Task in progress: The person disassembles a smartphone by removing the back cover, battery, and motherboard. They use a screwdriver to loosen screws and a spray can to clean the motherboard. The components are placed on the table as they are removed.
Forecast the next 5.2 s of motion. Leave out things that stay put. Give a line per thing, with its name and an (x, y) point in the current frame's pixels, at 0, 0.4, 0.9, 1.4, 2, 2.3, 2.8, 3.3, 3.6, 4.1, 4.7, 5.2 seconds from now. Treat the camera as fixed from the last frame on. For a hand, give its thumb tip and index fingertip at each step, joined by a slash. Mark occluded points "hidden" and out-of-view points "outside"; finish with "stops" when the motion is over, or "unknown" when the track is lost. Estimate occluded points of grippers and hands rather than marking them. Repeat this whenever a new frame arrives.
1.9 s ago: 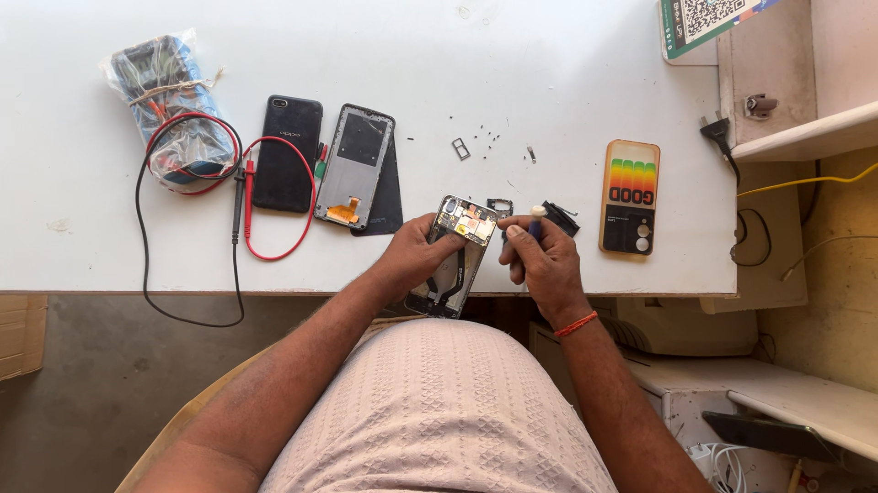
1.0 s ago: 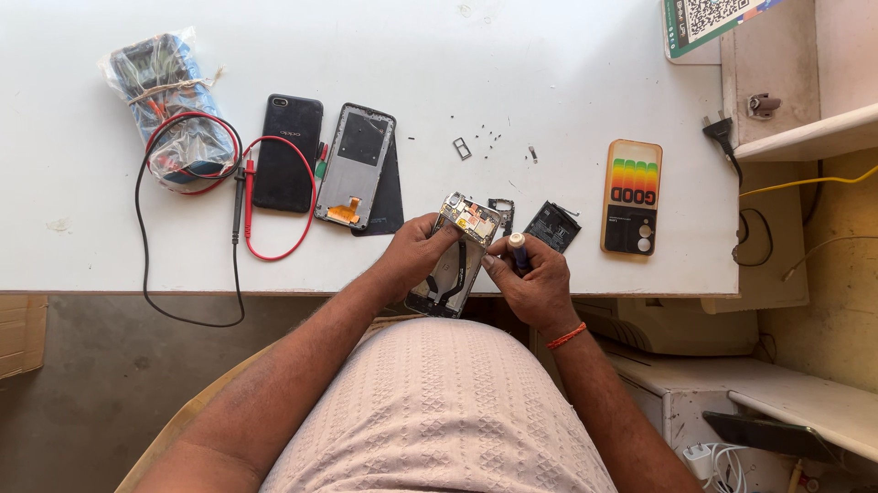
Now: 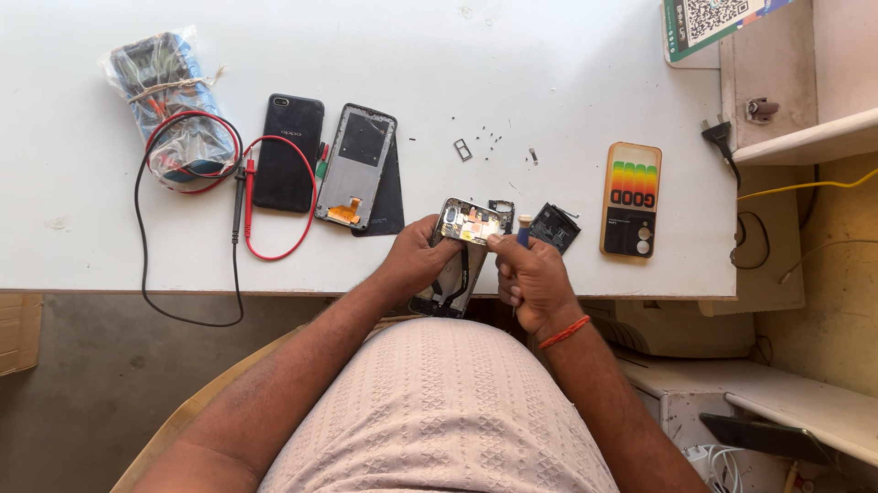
phone motherboard: (473, 223) (528, 212) (521, 214) (515, 215) (489, 239) (497, 232) (485, 248) (484, 241) (513, 208) (512, 230) (498, 241) (497, 238)
blue-handled screwdriver: (523, 242) (561, 245) (556, 251) (553, 248) (540, 257) (553, 259) (535, 284) (550, 258) (557, 247) (547, 270) (554, 257) (553, 256)
left hand: (465, 236)/(465, 236) (463, 242)/(461, 232) (458, 255)/(442, 211) (443, 241)/(428, 191) (463, 249)/(469, 241) (464, 246)/(469, 240) (455, 241)/(471, 201) (461, 231)/(449, 165) (483, 242)/(469, 186) (475, 240)/(473, 192) (469, 239)/(465, 199) (467, 234)/(462, 197)
right hand: (496, 239)/(500, 249) (556, 228)/(546, 240) (548, 231)/(536, 240) (538, 233)/(535, 242) (517, 254)/(513, 259) (522, 251)/(518, 253) (508, 264)/(519, 238) (515, 252)/(511, 264) (534, 236)/(520, 242) (510, 265)/(500, 276) (526, 242)/(510, 254) (514, 249)/(512, 262)

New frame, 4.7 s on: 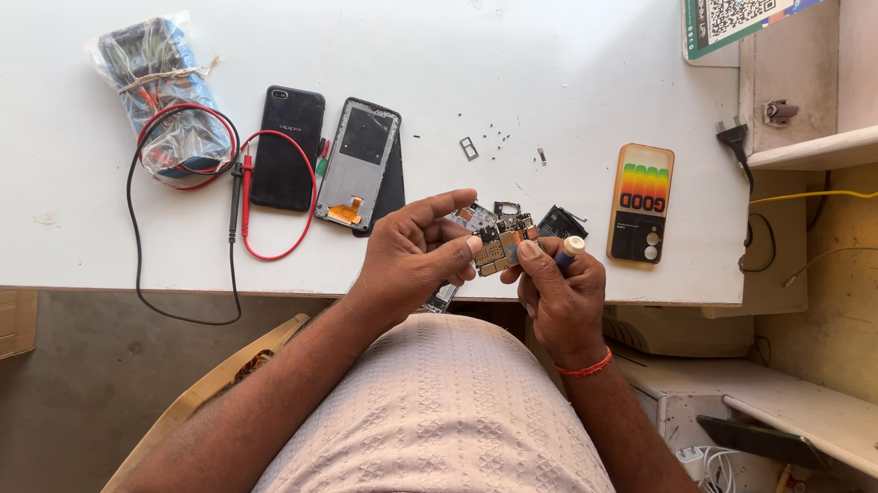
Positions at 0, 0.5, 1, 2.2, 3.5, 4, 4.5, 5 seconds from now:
phone motherboard: (503, 245) (503, 242) (493, 235) (462, 231) (432, 232) stops
blue-handled screwdriver: (561, 263) (559, 261) (562, 263) (507, 288) (588, 229) stops
left hand: (474, 243)/(470, 200) (472, 239)/(467, 198) (457, 223)/(459, 190) (417, 194)/(479, 201) (397, 195)/(455, 200) (394, 192)/(455, 200) (395, 192)/(456, 201) (404, 199)/(457, 200)
right hand: (532, 247)/(516, 258) (519, 253)/(517, 266) (529, 248)/(507, 256) (461, 284)/(464, 248) (570, 229)/(595, 198) stops

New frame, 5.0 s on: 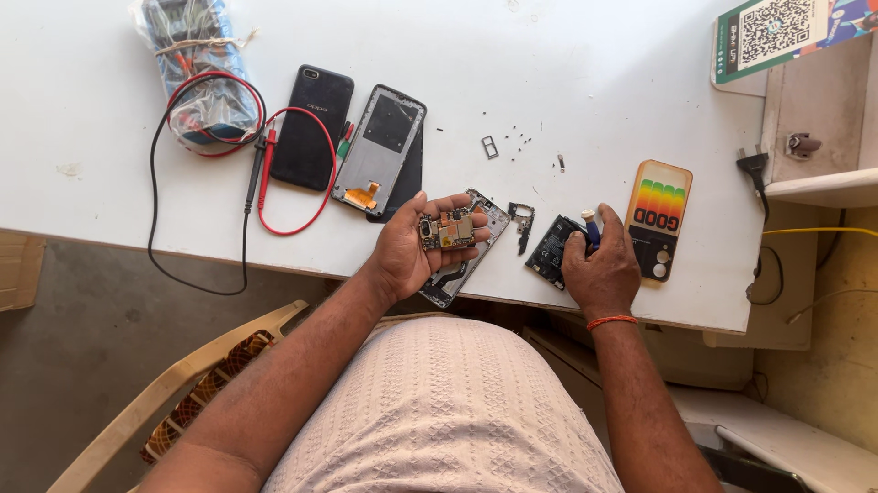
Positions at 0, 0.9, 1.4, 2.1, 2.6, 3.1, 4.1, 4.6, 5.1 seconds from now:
phone motherboard: (446, 230) (445, 228) (413, 223) (424, 220) (434, 217) (460, 220) (487, 234) (489, 229) (495, 233)
blue-handled screwdriver: (594, 237) (595, 234) (595, 236) (594, 238) (593, 240) (587, 216) stops
left hand: (418, 192)/(470, 199) (426, 217)/(463, 191) (379, 190)/(431, 180) (366, 167)/(445, 179) (410, 188)/(459, 176) (447, 194)/(473, 188) (480, 218)/(483, 209) (489, 227)/(489, 214) (495, 239)/(496, 225)
right hand: (579, 237)/(607, 207) (579, 234)/(605, 205) (578, 235)/(606, 205) (577, 237)/(605, 208) (588, 247)/(611, 214) (563, 210)/(571, 194) (524, 238)/(505, 239) (508, 244)/(505, 233) (512, 238)/(511, 231)

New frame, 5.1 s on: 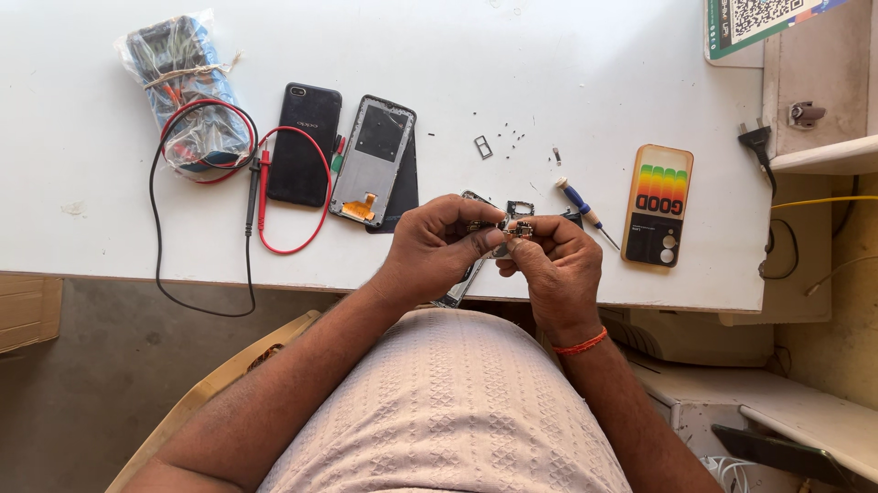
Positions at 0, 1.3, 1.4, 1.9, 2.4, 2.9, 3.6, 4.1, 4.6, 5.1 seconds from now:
left hand: (497, 239)/(497, 225) (486, 223)/(488, 203) (486, 222)/(494, 208) (475, 210)/(506, 230) (486, 225)/(514, 224) (491, 235)/(507, 226) (500, 248)/(513, 242) (503, 251)/(514, 247) (482, 231)/(510, 250) (450, 199)/(505, 225)
right hand: (514, 236)/(513, 229) (510, 249)/(509, 227) (509, 248)/(508, 229) (501, 246)/(512, 234) (501, 241)/(514, 236) (498, 244)/(508, 240) (510, 245)/(510, 247) (512, 251)/(513, 251) (501, 254)/(513, 233) (520, 244)/(511, 226)

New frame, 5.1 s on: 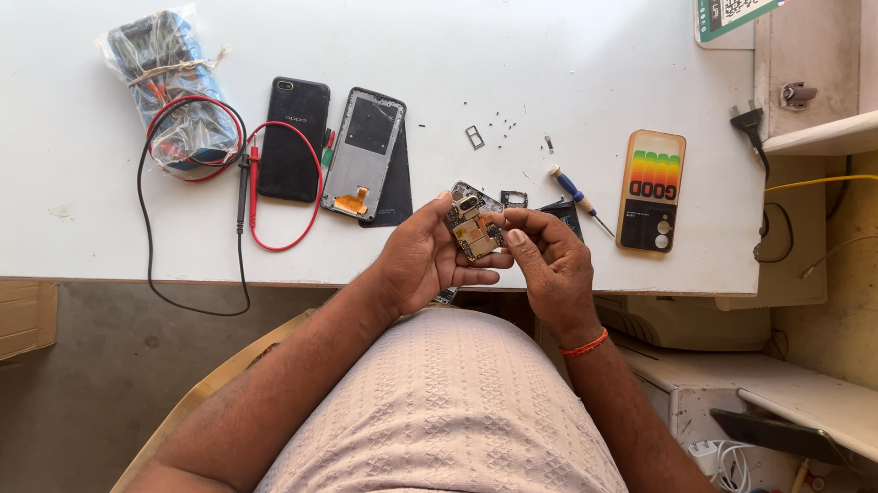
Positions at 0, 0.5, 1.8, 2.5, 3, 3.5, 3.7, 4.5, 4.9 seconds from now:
phone motherboard: (475, 229) (455, 216) (413, 199) (434, 208) (415, 213) (421, 207) (425, 205) (440, 208) (440, 207)
left hand: (443, 191)/(499, 216) (459, 206)/(476, 204) (371, 190)/(430, 178) (404, 185)/(451, 180) (394, 191)/(433, 179) (393, 181)/(434, 183) (396, 181)/(439, 183) (416, 188)/(449, 188) (412, 182)/(451, 182)
right hand: (515, 234)/(505, 217) (489, 241)/(490, 225) (486, 253)/(482, 240) (481, 253)/(485, 239) (469, 250)/(473, 236) (467, 251)/(470, 240) (470, 249)/(474, 237) (488, 254)/(485, 233) (485, 252)/(484, 234)

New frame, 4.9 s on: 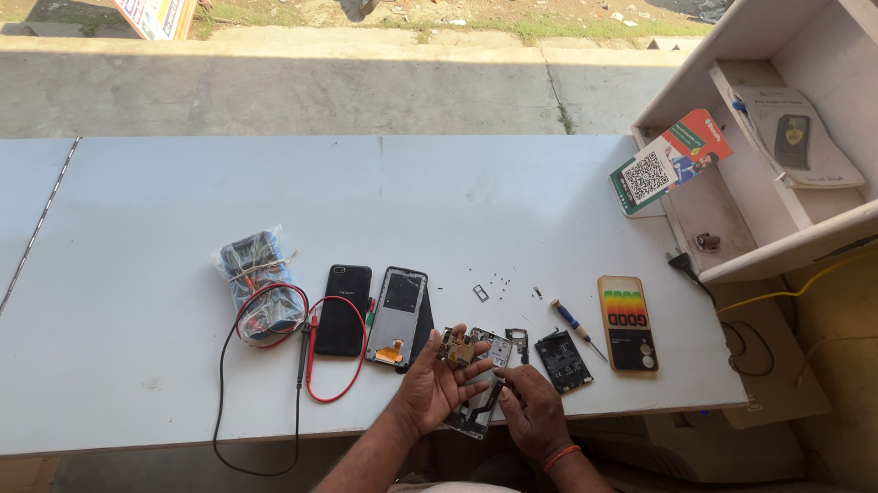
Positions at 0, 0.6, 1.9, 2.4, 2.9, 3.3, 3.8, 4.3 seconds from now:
phone motherboard: (457, 349) (455, 348) (438, 336) (444, 337) (455, 337) (455, 336) (454, 336) (445, 334)
left hand: (433, 330)/(464, 327) (431, 327)/(464, 325) (405, 321)/(442, 305) (413, 318)/(453, 307) (425, 316)/(464, 307) (425, 316)/(464, 307) (426, 312)/(466, 304) (420, 317)/(457, 304)
right hand: (502, 386)/(497, 370) (496, 388)/(496, 373) (488, 398)/(487, 375) (482, 400)/(488, 377) (482, 397)/(492, 378) stops

